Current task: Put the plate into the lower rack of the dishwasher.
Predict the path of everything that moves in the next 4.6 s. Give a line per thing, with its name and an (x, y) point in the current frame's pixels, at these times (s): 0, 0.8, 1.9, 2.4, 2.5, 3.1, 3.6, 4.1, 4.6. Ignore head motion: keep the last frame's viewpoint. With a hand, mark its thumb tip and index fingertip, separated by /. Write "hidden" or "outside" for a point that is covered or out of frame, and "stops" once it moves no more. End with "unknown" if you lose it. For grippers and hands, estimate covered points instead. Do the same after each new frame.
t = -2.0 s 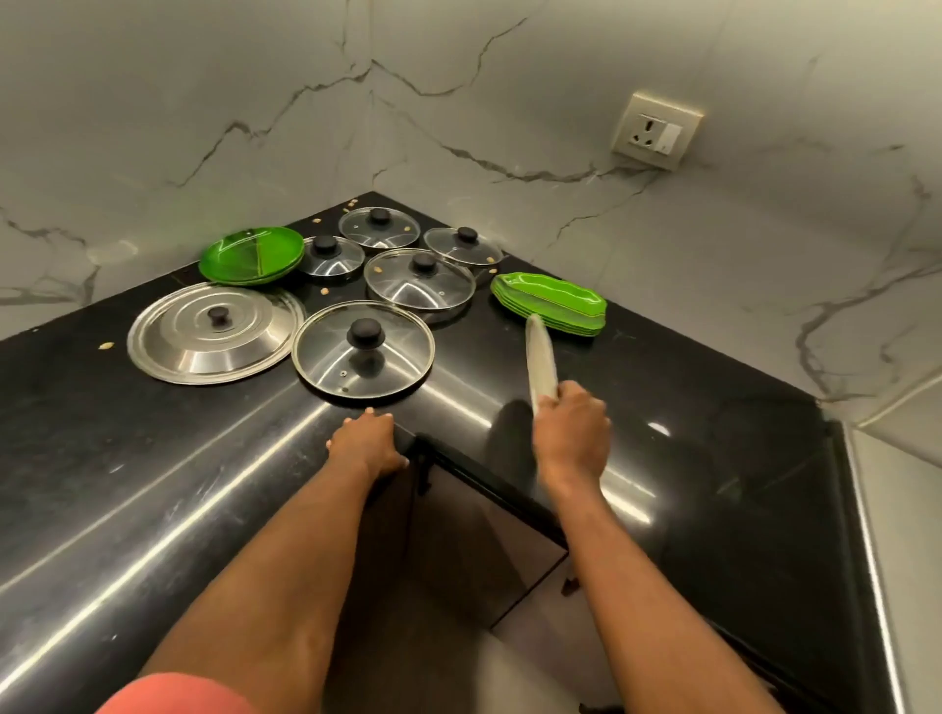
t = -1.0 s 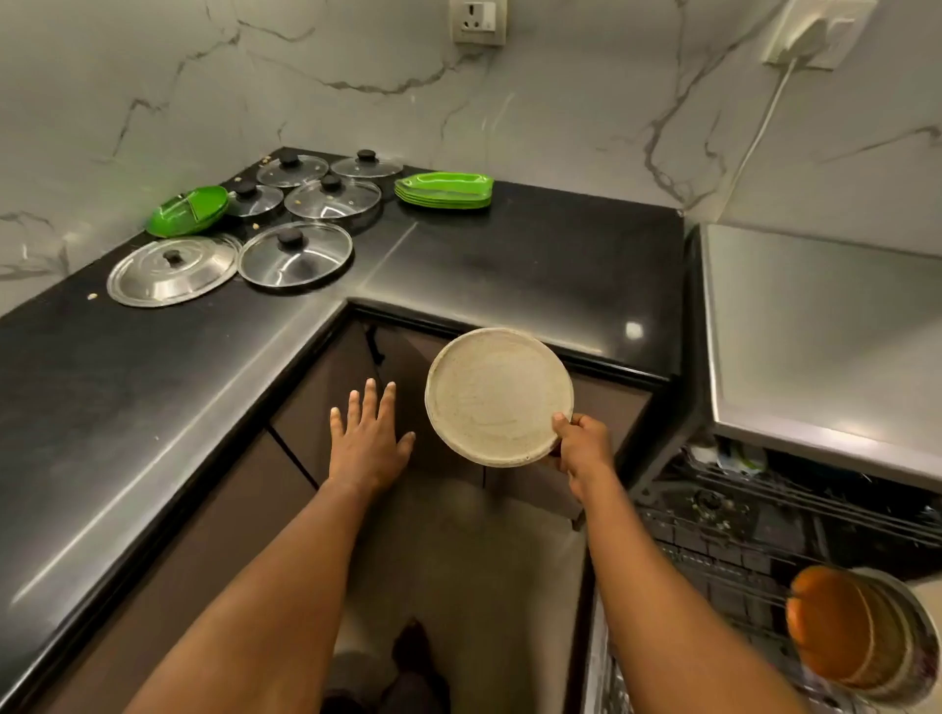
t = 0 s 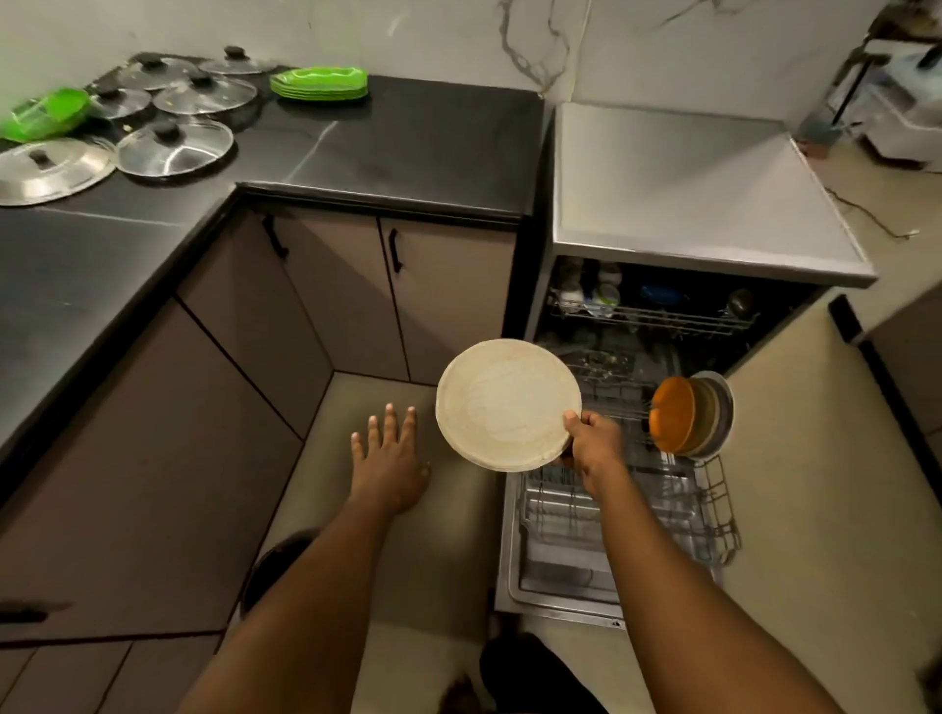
cream round plate: (508, 405) (654, 440) (677, 401) (681, 393) (680, 396) (667, 405) (668, 403) (672, 412) (672, 412)
left hand: (430, 459)/(410, 403) (618, 453)/(603, 407) (589, 447)/(592, 417) (591, 452)/(592, 419) (592, 452)/(593, 418) (595, 452)/(593, 419) (595, 450)/(593, 419) (603, 442)/(599, 413) (612, 433)/(590, 396)
right hand: (569, 416)/(563, 423) (705, 445)/(697, 441) (691, 404)/(696, 406) (694, 396)/(702, 396) (694, 397)/(702, 395) (680, 400)/(686, 394) (667, 422)/(677, 401) (656, 433)/(659, 411) (652, 429)/(658, 398)

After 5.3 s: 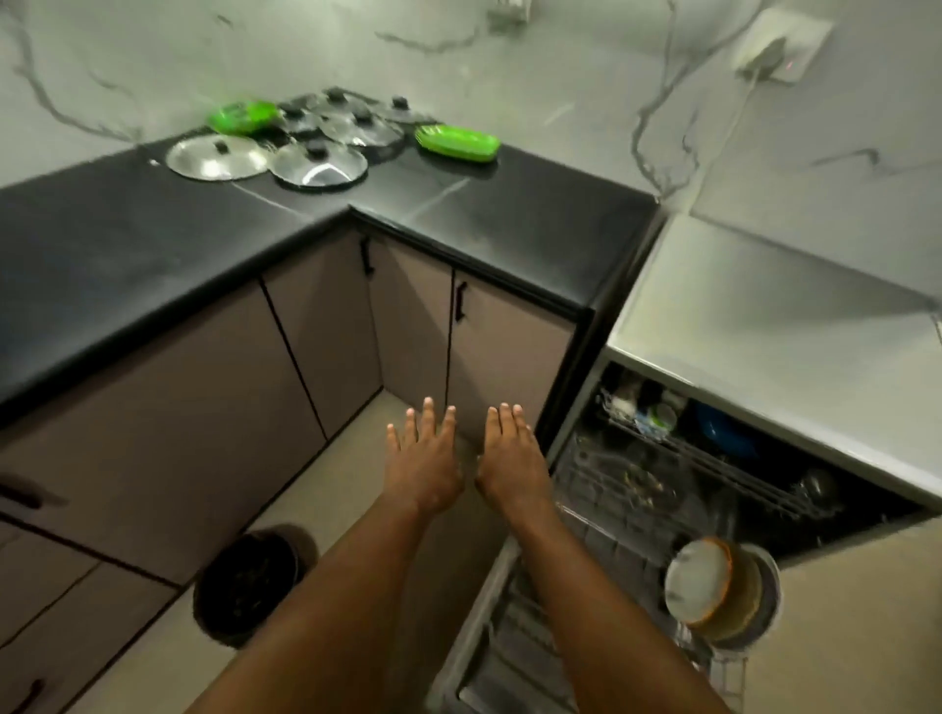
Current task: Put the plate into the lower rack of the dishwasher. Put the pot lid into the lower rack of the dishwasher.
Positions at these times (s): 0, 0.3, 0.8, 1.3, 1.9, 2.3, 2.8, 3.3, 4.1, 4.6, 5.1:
large glass pot lid with black knob: (318, 163) (318, 163) (318, 163) (318, 163) (318, 163) (318, 163) (314, 161) (323, 176) (325, 161) (358, 172) (376, 200)
left hand: (457, 459)/(447, 399) (332, 364)/(327, 305) (290, 301)/(283, 249) (319, 238)/(311, 197) (295, 220)/(282, 183) (290, 225)/(276, 186) (290, 226)/(274, 188) (289, 227)/(262, 187) (289, 226)/(260, 187) (301, 225)/(286, 181) (313, 237)/(285, 192)
right hand: (484, 452)/(496, 398) (367, 341)/(381, 290) (329, 276)/(335, 231) (355, 221)/(355, 184) (328, 181)/(327, 150) (312, 177)/(313, 152) (318, 188)/(313, 170) (336, 213)/(331, 200) (330, 170)/(330, 153) (366, 170)/(360, 166) (389, 209)/(395, 206)

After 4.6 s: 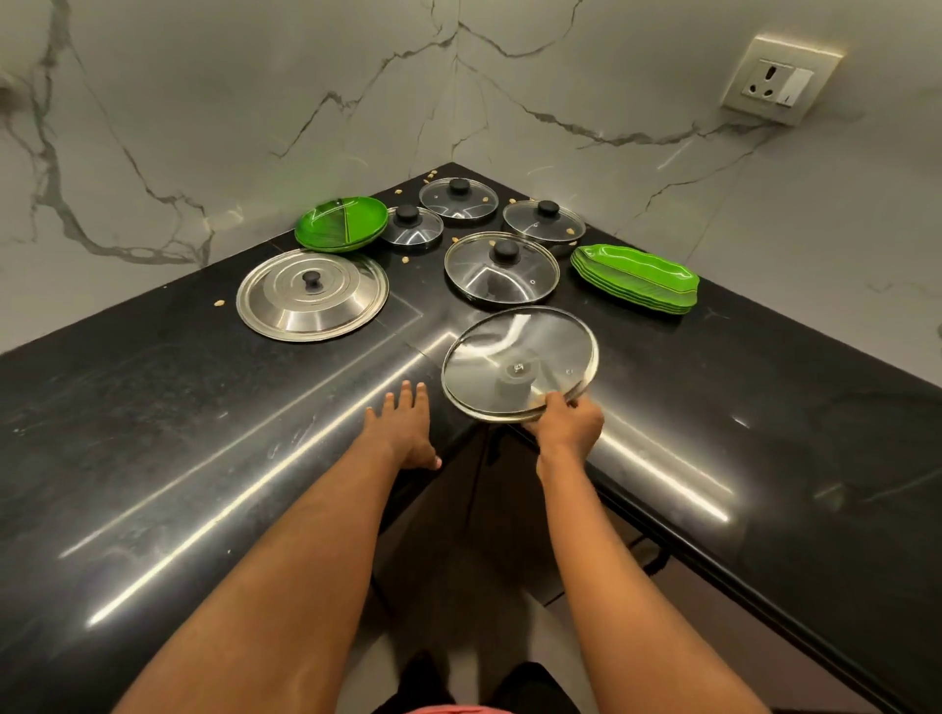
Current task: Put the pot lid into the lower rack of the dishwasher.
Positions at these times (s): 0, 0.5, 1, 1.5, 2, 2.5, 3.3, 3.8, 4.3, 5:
large glass pot lid with black knob: (520, 365) (553, 420) (577, 564) outside outside hidden outside outside outside outside
left hand: (435, 463)/(416, 379) (459, 510)/(421, 426) (454, 692)/(415, 567) outside outside outside outside outside outside outside
right hand: (553, 397)/(547, 396) (593, 481)/(597, 466) (632, 652)/(643, 625) outside outside unknown

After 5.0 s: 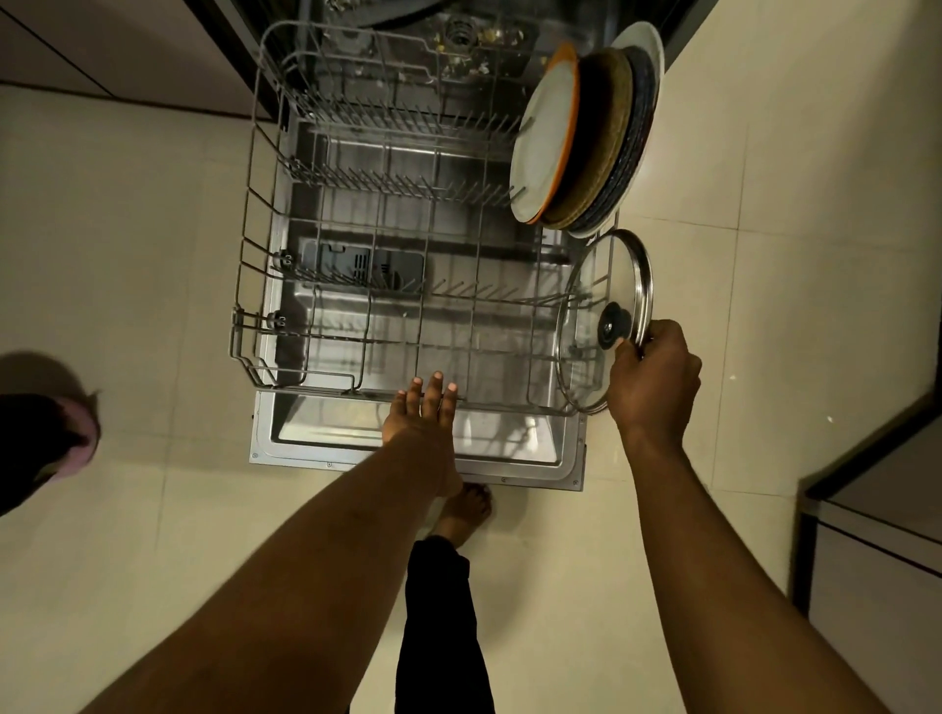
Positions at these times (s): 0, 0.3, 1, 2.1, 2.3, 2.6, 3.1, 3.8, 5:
large glass pot lid with black knob: (605, 322) (581, 326) (582, 323) (590, 296) stops
left hand: (448, 471)/(447, 380) (449, 471)/(446, 380) (444, 458)/(448, 377) outside unknown
right hand: (627, 339)/(641, 333) (594, 336)/(607, 331) (577, 360)/(633, 332) outside unknown

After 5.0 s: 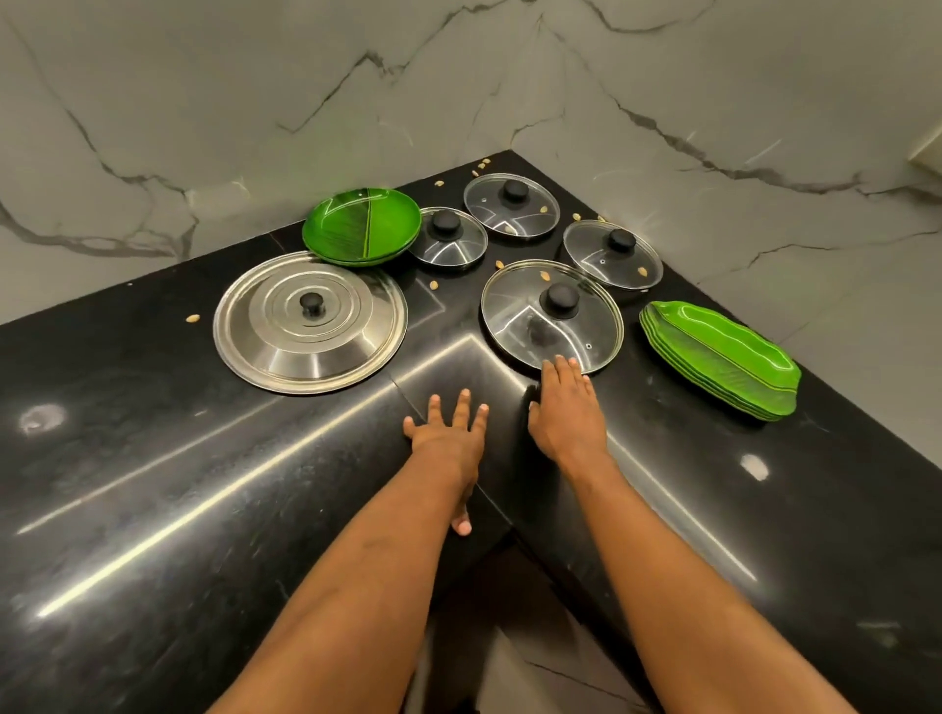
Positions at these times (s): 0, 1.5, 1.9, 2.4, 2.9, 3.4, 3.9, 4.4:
medium glass pot lid with black knob: (552, 317) (536, 460) (541, 477) (676, 458) (654, 571) outside outside outside
left hand: (458, 525)/(480, 400) (463, 536)/(427, 470) (458, 591)/(430, 504) (464, 614)/(446, 527) (485, 674)/(478, 575) outside outside outside
right hand: (536, 399)/(549, 355) (550, 570)/(536, 519) (554, 568)/(544, 560) (713, 554)/(715, 538) (666, 679)/(668, 662) outside outside outside

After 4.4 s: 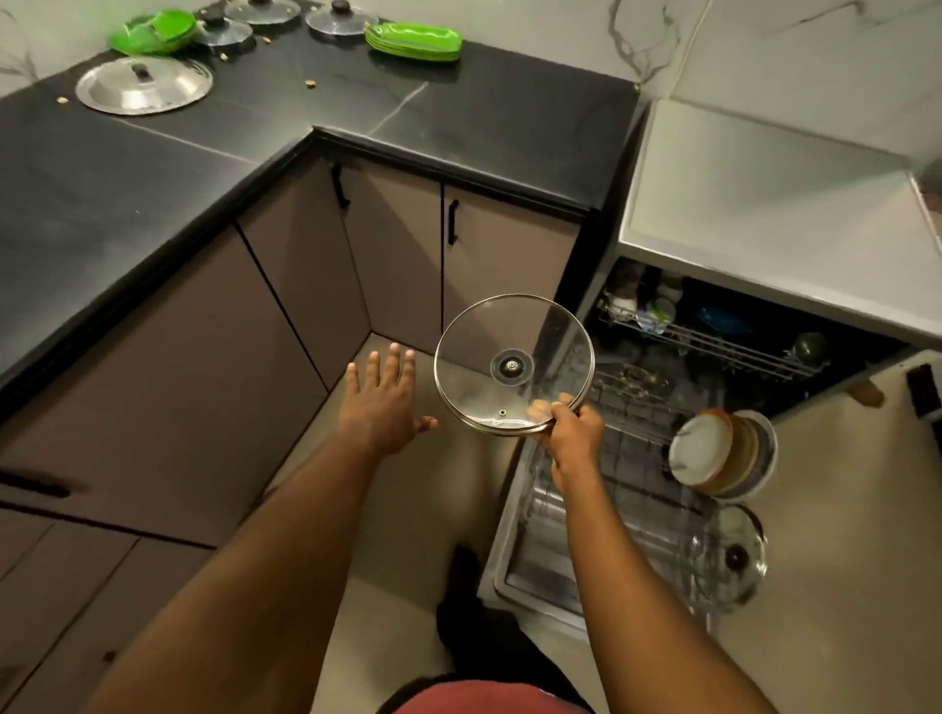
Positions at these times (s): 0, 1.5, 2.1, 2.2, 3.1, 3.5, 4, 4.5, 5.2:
medium glass pot lid with black knob: (514, 364) (734, 551) (715, 544) (709, 541) (708, 538) (707, 548) (707, 548) hidden hidden
left hand: (437, 411)/(405, 342) (652, 590)/(652, 547) (643, 608)/(643, 555) (644, 609)/(643, 555) (639, 601)/(641, 553) (619, 583)/(619, 533) (613, 564)/(592, 496) (410, 410)/(387, 340) (254, 295)/(225, 228)
right hand: (549, 410)/(550, 397) (750, 569)/(755, 573) (727, 552)/(730, 554) (719, 547)/(722, 549) (711, 562)/(742, 544) (674, 570)/(688, 540) (657, 543)/(655, 493) (481, 387)/(469, 333) (306, 249)/(298, 195)

